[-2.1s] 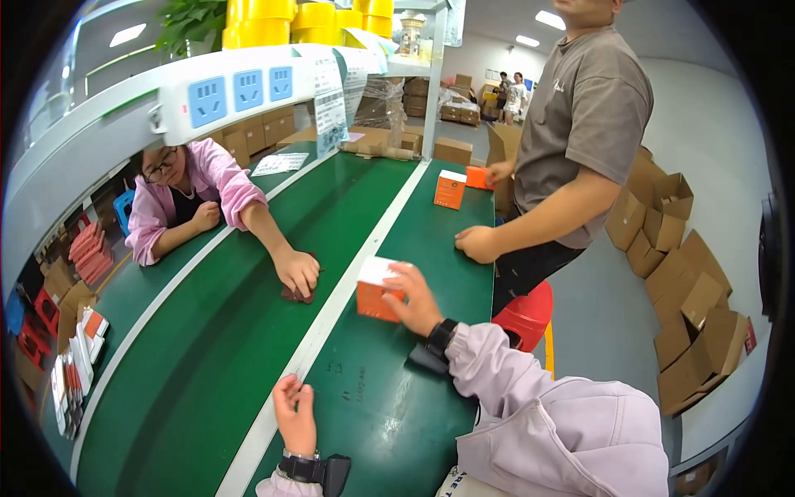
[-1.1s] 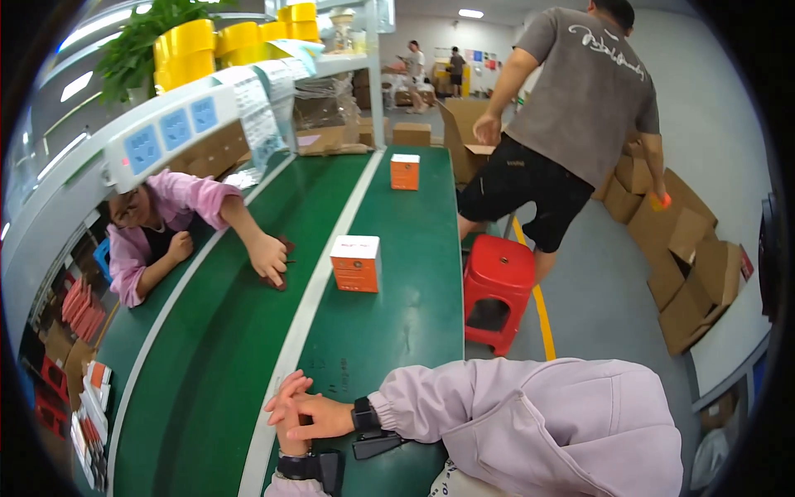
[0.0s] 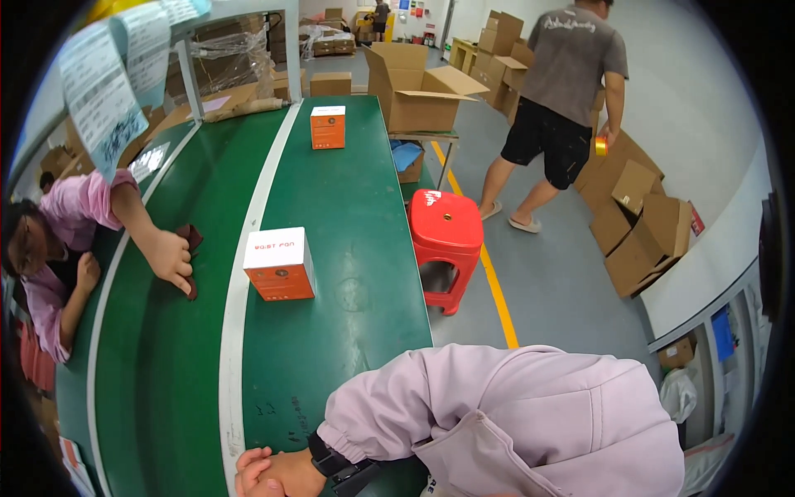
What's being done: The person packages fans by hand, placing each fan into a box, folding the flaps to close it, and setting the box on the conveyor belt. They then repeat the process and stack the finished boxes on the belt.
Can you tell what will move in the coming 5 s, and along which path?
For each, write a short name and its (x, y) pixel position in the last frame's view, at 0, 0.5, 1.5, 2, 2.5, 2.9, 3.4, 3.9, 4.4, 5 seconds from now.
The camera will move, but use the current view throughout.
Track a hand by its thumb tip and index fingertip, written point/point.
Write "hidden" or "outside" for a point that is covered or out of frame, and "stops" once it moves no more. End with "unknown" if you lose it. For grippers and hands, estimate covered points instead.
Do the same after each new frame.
left hand: (280, 477)/(271, 460) (287, 489)/(275, 469) (277, 478)/(265, 458) (271, 492)/(263, 477) outside/(267, 474) (292, 489)/(278, 470) (302, 474)/(288, 452) (295, 451)/(284, 430) (315, 469)/(284, 458) outside
right hand: outside outside outside outside outside outside outside (304, 495)/(265, 490) (328, 496)/outside outside

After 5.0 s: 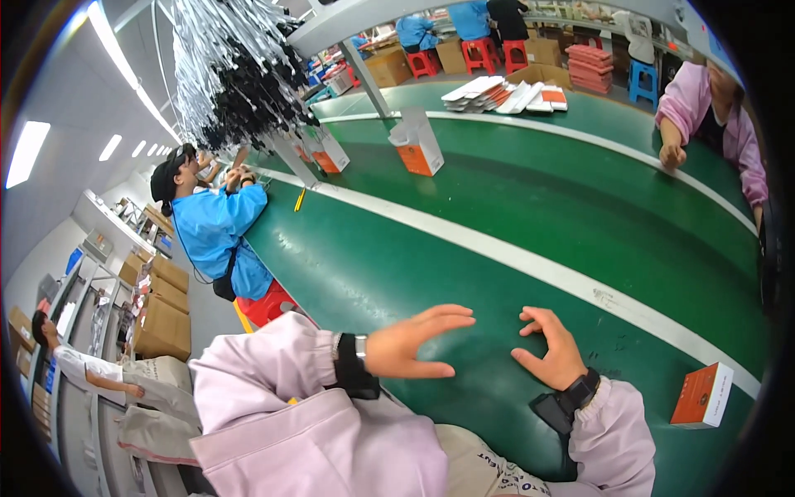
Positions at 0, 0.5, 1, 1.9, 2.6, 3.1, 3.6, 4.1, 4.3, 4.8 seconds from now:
orange and white fan box: (419, 147) (419, 147) (419, 147) (437, 152) (555, 265) (553, 264) (549, 275) stops
left hand: (446, 374)/(471, 323) (342, 347)/(350, 323) (335, 276)/(343, 258) (410, 144)/(423, 143) (534, 280)/(536, 248) (529, 289)/(539, 262) (523, 297)/(528, 246) (521, 292)/(526, 257) (521, 288)/(523, 270) (525, 277)/(526, 270)
right hand: (518, 357)/(524, 314) (526, 344)/(533, 310) (525, 350)/(531, 322) (539, 308)/(541, 303) (539, 295)/(582, 282) (538, 297)/(566, 275) (535, 300)/(569, 298) (536, 302)/(559, 287) (537, 299)/(546, 287) (527, 302)/(538, 289)

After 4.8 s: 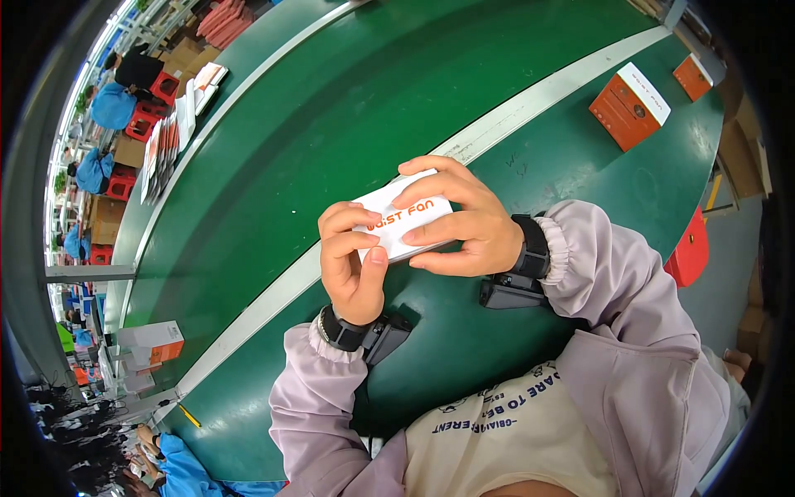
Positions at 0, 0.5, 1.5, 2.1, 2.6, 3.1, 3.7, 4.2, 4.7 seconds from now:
orange and white fan box: (401, 219) (408, 207) (653, 104) stops
orange and white fan box: (155, 343) (155, 343) (155, 343) (155, 343) (168, 313) (184, 287) (391, 193) (383, 207) (395, 227)
left hand: (383, 245)/(375, 241) (367, 226)/(342, 204) (359, 213)/(343, 188) (394, 204)/(374, 180) (169, 311)/(168, 352) (189, 291)/(172, 322) (389, 231)/(328, 200) (386, 229)/(370, 228) (398, 259)/(341, 225)
right hand: (417, 256)/(412, 240) (427, 241)/(422, 231) (580, 107)/(585, 97) (602, 99)/(602, 98) unknown

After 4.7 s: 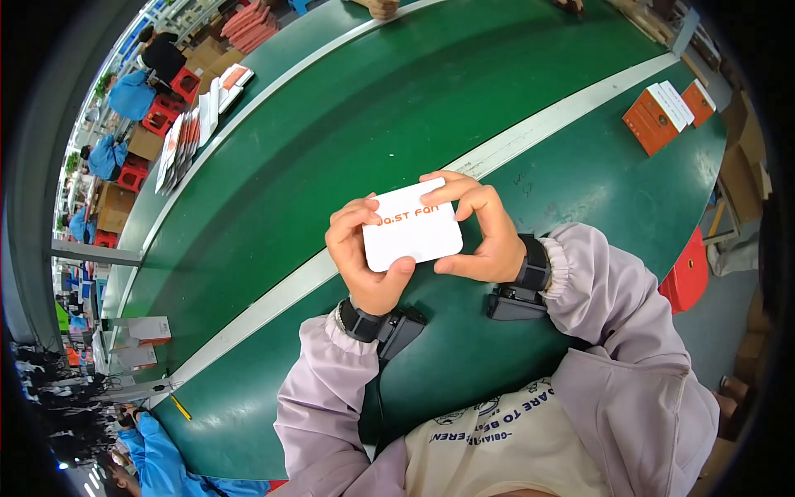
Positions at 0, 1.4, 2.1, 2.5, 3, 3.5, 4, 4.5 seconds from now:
orange and white fan box: (411, 225) (557, 135) (646, 126) stops
orange and white fan box: (148, 331) (148, 331) (153, 319) (150, 320) (251, 262) (377, 283) (381, 295) (383, 303)
left hand: (413, 252)/(363, 216) (258, 243)/(226, 238) (168, 313)/(160, 327) (158, 316)/(147, 330) (317, 290)/(249, 254) (365, 278)/(314, 250) (398, 311)/(371, 298) (404, 315)/(364, 309)
right hand: (434, 256)/(455, 220) (580, 142)/(579, 129) (642, 147)/(643, 131) (627, 150)/(625, 141) (441, 267)/(437, 243) (426, 307)/(442, 242) (432, 303)/(423, 273) (433, 298)/(437, 282)

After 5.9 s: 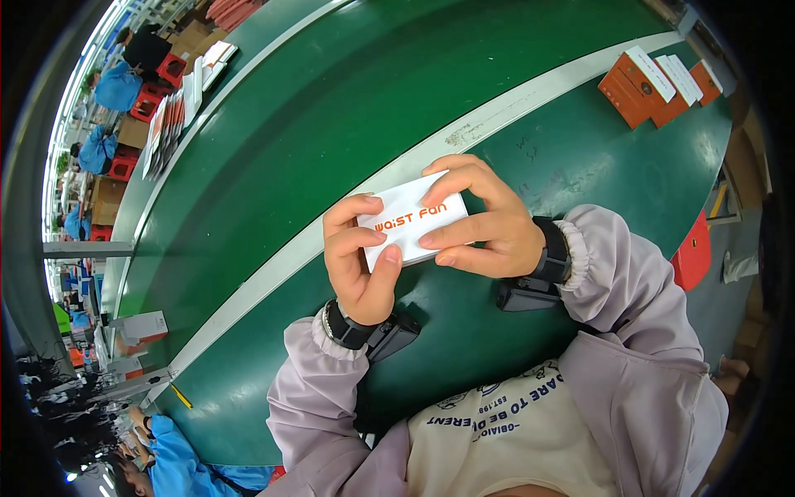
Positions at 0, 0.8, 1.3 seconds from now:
orange and white fan box: (412, 220) (599, 92) (513, 139)
left hand: (392, 246)/(376, 235) (386, 202)/(386, 192) (350, 286)/(352, 285)
right hand: (441, 259)/(427, 242) (618, 90)/(624, 82) (524, 171)/(516, 159)

